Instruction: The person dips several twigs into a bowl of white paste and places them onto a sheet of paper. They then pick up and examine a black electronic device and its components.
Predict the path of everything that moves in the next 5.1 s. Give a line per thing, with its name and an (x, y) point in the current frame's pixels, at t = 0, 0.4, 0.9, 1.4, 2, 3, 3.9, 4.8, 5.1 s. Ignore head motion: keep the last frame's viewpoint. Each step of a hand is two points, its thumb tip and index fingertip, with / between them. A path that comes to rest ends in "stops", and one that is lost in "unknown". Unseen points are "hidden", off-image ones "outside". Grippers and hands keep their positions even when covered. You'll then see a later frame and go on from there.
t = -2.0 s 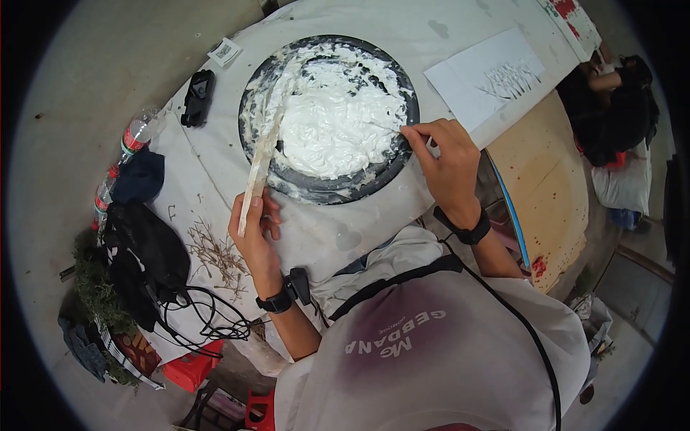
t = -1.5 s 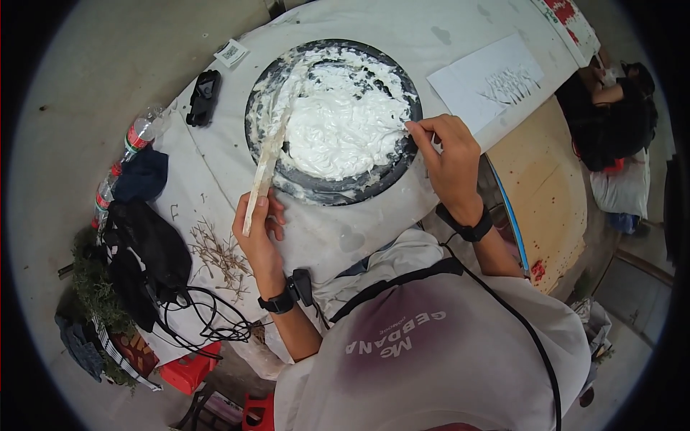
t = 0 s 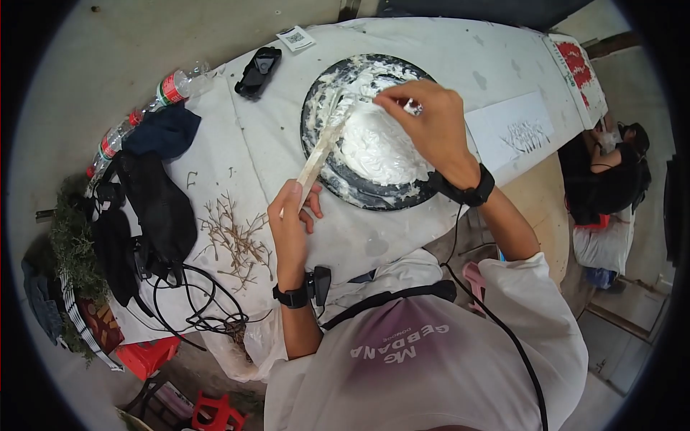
small branched twig: (354, 99) (368, 120) (356, 105) (364, 107) (345, 113) (345, 103) (348, 96) (342, 110) (344, 99)
right hand: (387, 99)/(389, 91) (398, 127)/(399, 119) (388, 99)/(390, 97) (391, 101)/(397, 96) (370, 101)/(376, 97) (370, 92)/(376, 86) (373, 86)/(379, 81) (361, 106)/(365, 102) (363, 91)/(368, 85)

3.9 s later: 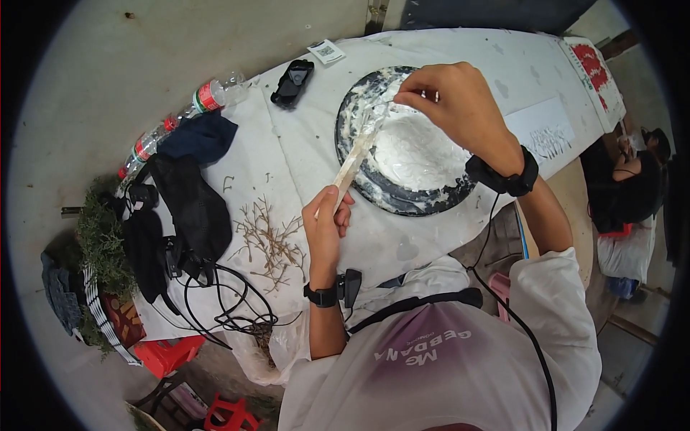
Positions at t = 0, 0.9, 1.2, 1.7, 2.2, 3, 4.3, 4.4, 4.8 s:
wooden stirring stick: (356, 157) (353, 159) (356, 156) (354, 153) (347, 148) (335, 148) (349, 149) stops
small branched twig: (378, 106) (373, 119) (374, 108) (448, 113) (510, 121) (556, 130) (564, 135) stops
left hand: (329, 185)/(348, 202) (331, 186)/(350, 204) (330, 185)/(349, 203) (324, 189)/(342, 204) (301, 191)/(319, 203) (286, 191)/(306, 201) (309, 187)/(328, 199) stops
right hand: (401, 96)/(406, 91) (390, 115)/(393, 111) (392, 100)/(396, 95) (479, 126)/(480, 113) (534, 152)/(542, 141) (566, 142)/(573, 138) (478, 214)/(476, 196) (478, 213)/(477, 191) (488, 217)/(488, 197)

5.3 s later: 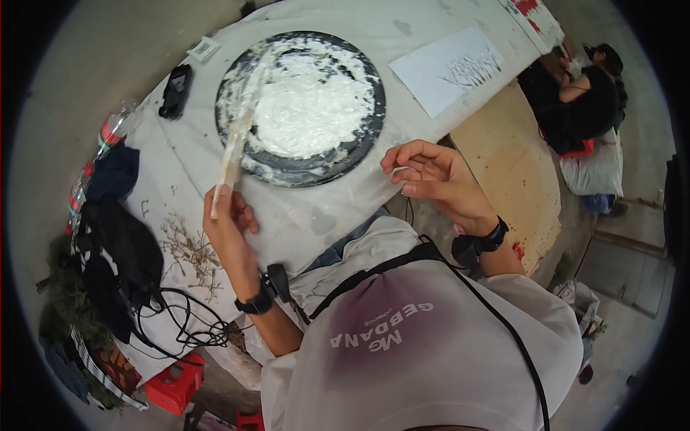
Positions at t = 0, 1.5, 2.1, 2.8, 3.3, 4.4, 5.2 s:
small branched twig: hidden (272, 240) (285, 221) (288, 215) (292, 215) (347, 129) (329, 133)
thin forked twig: hidden (252, 248) (269, 236) (270, 233) (269, 230) (266, 220) (264, 244)
small Y-shaped twig: hidden (264, 226) (279, 220) (271, 206) stops
left hand: (222, 189)/(232, 190) (248, 254)/(225, 242) (274, 239)/(261, 228) (272, 228)/(267, 227) (278, 237)/(273, 233) (287, 217)/(269, 200) (240, 256)/(232, 255)
right hand: (405, 190)/(398, 161) (282, 232)/(280, 229) (300, 216)/(291, 205) (306, 238)/(312, 226) (319, 223)/(324, 217) (382, 139)/(378, 127) (371, 142)/(356, 131)

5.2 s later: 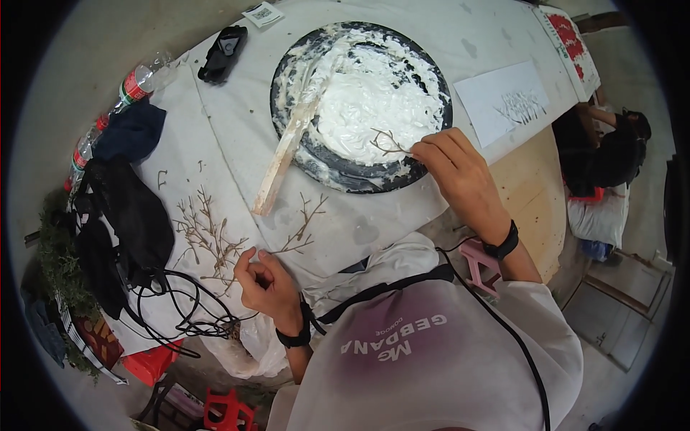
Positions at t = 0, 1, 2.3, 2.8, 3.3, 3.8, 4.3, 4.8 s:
small branched twig: (389, 143) (413, 127) (408, 140) (412, 140) (418, 134) (426, 140) (426, 148) (417, 151)
right hand: (429, 162)/(420, 149) (444, 151)/(446, 135) (436, 152)/(438, 143) (441, 153)/(443, 147) (439, 147)/(448, 146) (451, 147)/(459, 139) (449, 161)/(456, 152) (438, 165)/(443, 154)

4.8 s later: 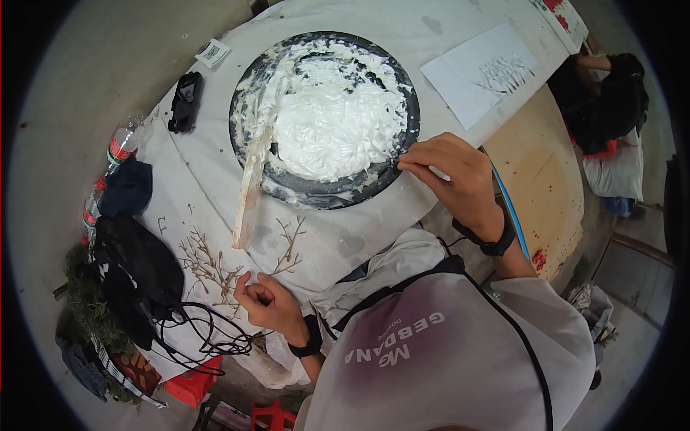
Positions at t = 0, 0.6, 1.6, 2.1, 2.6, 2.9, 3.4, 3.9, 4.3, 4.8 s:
small branched twig: (383, 154) (388, 146) (393, 128) (406, 117) (410, 106) (425, 104) (538, 59) (519, 73) hidden hidden
thin forked twig: (286, 265) (286, 265) (286, 265) (286, 265) (286, 265) (286, 265) (286, 265) (286, 267) (286, 268) (332, 269)
left hand: (258, 276)/(249, 274) (259, 275)/(250, 273) (258, 275)/(249, 273) (257, 275)/(249, 273) (256, 277)/(250, 275) (251, 275)/(247, 273) (246, 276)/(245, 270) (280, 273)/(274, 271) (279, 281)/(273, 279) (324, 281)/(320, 279)
right hand: (410, 163)/(410, 151) (412, 154)/(414, 130) (424, 137)/(432, 117) (438, 130)/(442, 111) (445, 114)/(438, 104) (450, 110)/(444, 100) (548, 75)/(547, 72) (549, 78)/(548, 71) (569, 79)/(567, 69) (353, 279)/(341, 262)

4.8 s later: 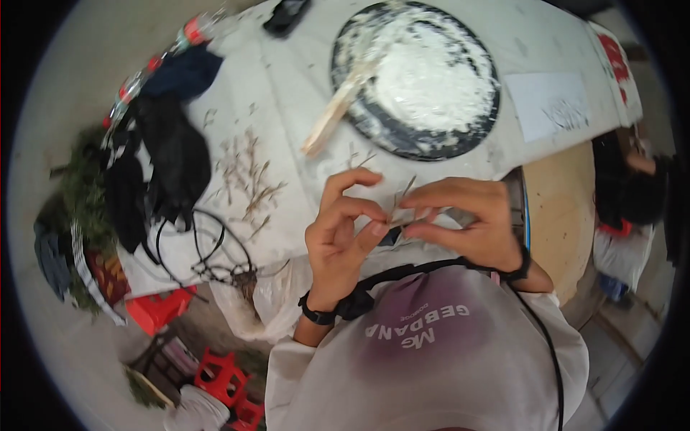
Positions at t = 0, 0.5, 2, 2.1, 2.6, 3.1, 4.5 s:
thin forked twig: (400, 205) (427, 179) (448, 120) (442, 123) (451, 124) (446, 117) (446, 119)
left hand: (382, 218)/(378, 215) (420, 182)/(420, 180) (316, 227)/(318, 222) stops
right hand: (413, 225)/(411, 202) (436, 193)/(440, 177) (467, 142)/(469, 132) (467, 141)/(469, 131) (475, 147)/(479, 135) (474, 139)/(476, 128) (469, 138)/(473, 131)

